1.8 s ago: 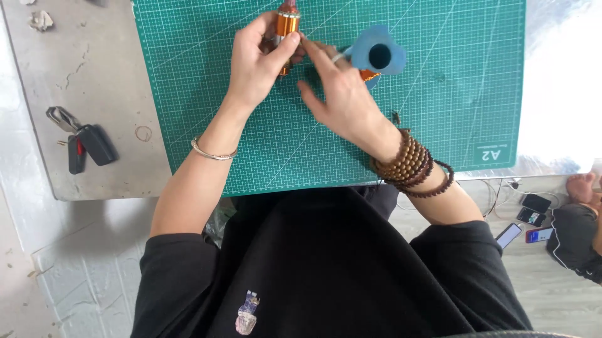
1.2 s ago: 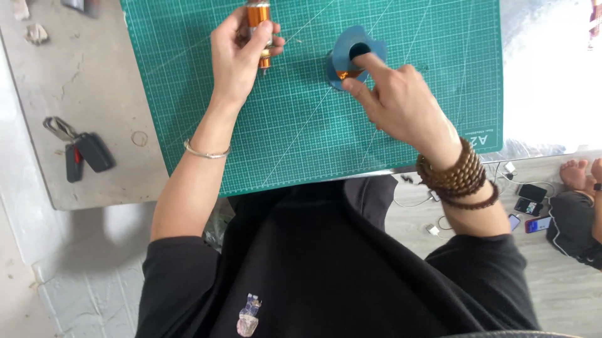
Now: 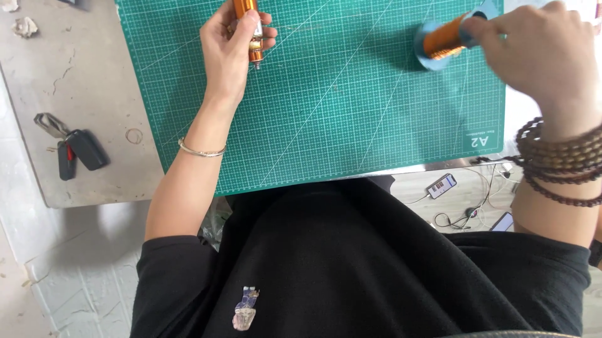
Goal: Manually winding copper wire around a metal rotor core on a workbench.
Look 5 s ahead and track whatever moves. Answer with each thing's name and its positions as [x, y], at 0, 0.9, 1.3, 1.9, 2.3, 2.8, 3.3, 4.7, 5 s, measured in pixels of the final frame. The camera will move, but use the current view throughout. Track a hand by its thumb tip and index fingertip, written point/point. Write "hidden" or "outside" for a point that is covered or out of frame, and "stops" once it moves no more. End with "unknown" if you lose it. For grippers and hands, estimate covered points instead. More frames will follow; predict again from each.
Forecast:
copper-wound metal rotor: [248, 17] [266, 22] [274, 23] [271, 32] [275, 28] [276, 24] [272, 25] [279, 26] [278, 24]
blue spool of copper wire: [450, 38] [416, 22] stops
left hand: [255, 12]/[263, 4] [273, 23]/[277, 2] [270, 17]/[286, 11] [276, 40]/[282, 26] [267, 17]/[282, 28] [275, 33]/[291, 19] [280, 29]/[283, 23] [275, 16]/[288, 8] [272, 14]/outside
right hand: [470, 22]/[505, 47] [279, 27]/[286, 34] [285, 28]/[294, 41] [282, 33]/[291, 43] [287, 29]/[292, 38] [287, 27]/[295, 36] [284, 30]/[293, 41] [289, 27]/[297, 39] [290, 29]/[296, 39]

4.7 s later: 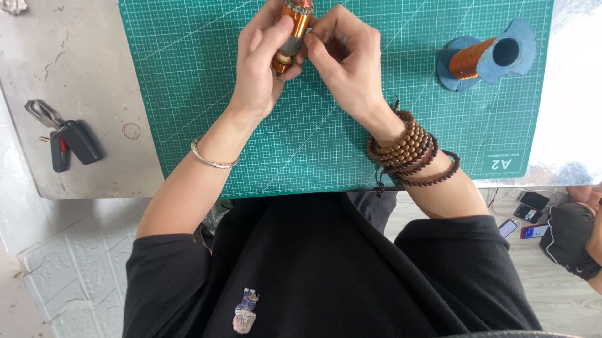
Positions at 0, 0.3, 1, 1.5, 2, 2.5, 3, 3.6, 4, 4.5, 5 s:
left hand: [291, 20]/[307, 11] [288, 17]/outside [286, 16]/outside [290, 19]/[306, 26] [271, 11]/[304, 8] [291, 19]/outside [294, 23]/[309, 15] [292, 36]/outside [299, 39]/outside [280, 13]/outside [266, 6]/[305, 9]

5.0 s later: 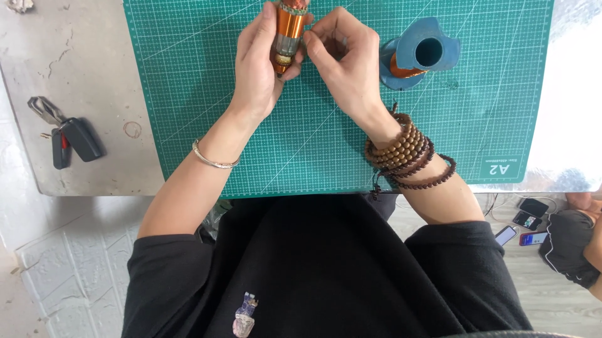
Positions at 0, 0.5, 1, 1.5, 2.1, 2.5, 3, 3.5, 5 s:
left hand: [269, 9]/[307, 13] [275, 11]/[303, 10] [282, 32]/[306, 20] [280, 33]/[303, 26] [300, 40]/[307, 25] [280, 16]/[303, 36] [291, 21]/[301, 33] [304, 33]/[307, 28] [304, 45]/[292, 10]
right hand: [306, 30]/[312, 44] [305, 30]/[315, 45] [308, 29]/[313, 43] [306, 32]/[313, 47] [303, 36]/[314, 51] [307, 32]/[316, 48] [307, 31]/[314, 48] [307, 32]/[316, 48] [305, 42]/[310, 29]

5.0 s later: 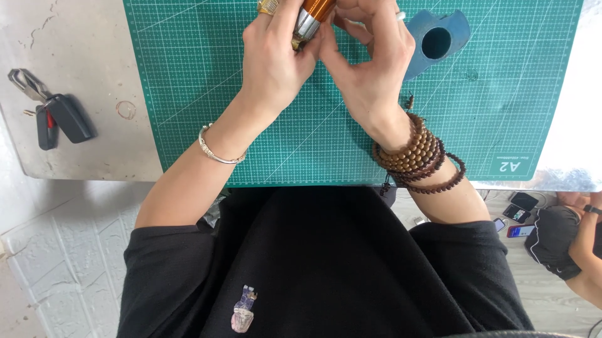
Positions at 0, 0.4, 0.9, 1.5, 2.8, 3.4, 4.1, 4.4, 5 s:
copper-wound metal rotor: [315, 11] [315, 12] [313, 12] outside [312, 11] [318, 6] [314, 10] [313, 9] [321, 5]
left hand: [320, 24]/outside [321, 24]/outside [323, 21]/outside [325, 3]/outside [309, 20]/[331, 5] [305, 10]/outside [313, 22]/outside [313, 24]/outside [315, 4]/outside
right hand: [327, 20]/[337, 5] [325, 19]/[337, 6] [325, 21]/[337, 2] [335, 11]/[337, 12] [333, 19]/[332, 32] [340, 14]/[339, 32] [338, 17]/[336, 32] [339, 17]/[338, 31] [345, 13]/[343, 28]

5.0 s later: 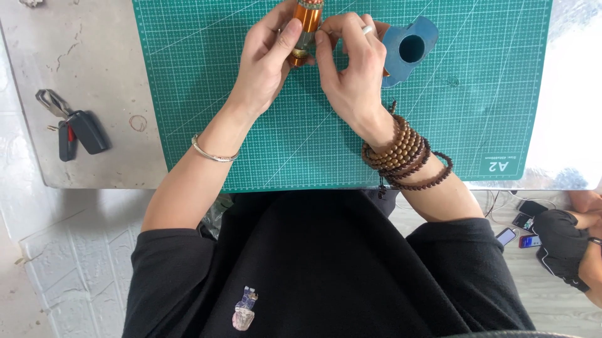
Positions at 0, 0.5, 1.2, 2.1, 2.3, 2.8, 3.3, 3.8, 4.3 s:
left hand: [298, 24]/[317, 3] [309, 40]/[320, 23] [306, 40]/[320, 26] [304, 31]/[318, 10] [307, 32]/[317, 5] [311, 33]/[313, 4] [315, 36]/[315, 9] [315, 40]/[316, 14] [308, 30]/[312, 4]
right hand: [325, 30]/[324, 43] [323, 33]/[323, 44] [324, 36]/[322, 50] [320, 36]/[320, 49] [321, 34]/[321, 45] [322, 35]/[316, 26] [323, 31]/[318, 25] [322, 30]/[320, 29] [322, 39]/[315, 13]

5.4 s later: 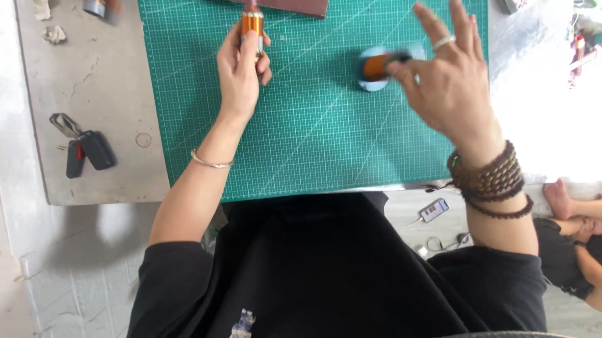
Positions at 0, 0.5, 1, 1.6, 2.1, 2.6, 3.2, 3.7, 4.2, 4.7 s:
copper-wound metal rotor: [252, 31] [245, 28] [251, 32] [268, 39] [274, 47] [279, 49] [282, 49] [276, 54] stops
blue spool of copper wire: [386, 66] [400, 87] [433, 81] [436, 97] stops
left hand: [254, 33]/[266, 26] [247, 32]/[260, 27] [254, 35]/[265, 27] [269, 41]/[282, 35] [272, 54]/[292, 31] [276, 57]/[298, 40] [274, 53]/[293, 28] [276, 62]/[296, 40] [275, 62]/[298, 49] [279, 64]/[300, 46]
right hand: [390, 65]/[404, 75] [400, 64]/[407, 78] [441, 51]/[462, 67] [282, 47]/[288, 53] [287, 49]/[293, 59] [290, 52]/[299, 60] [291, 49]/[298, 57] [288, 56]/[294, 64] stops

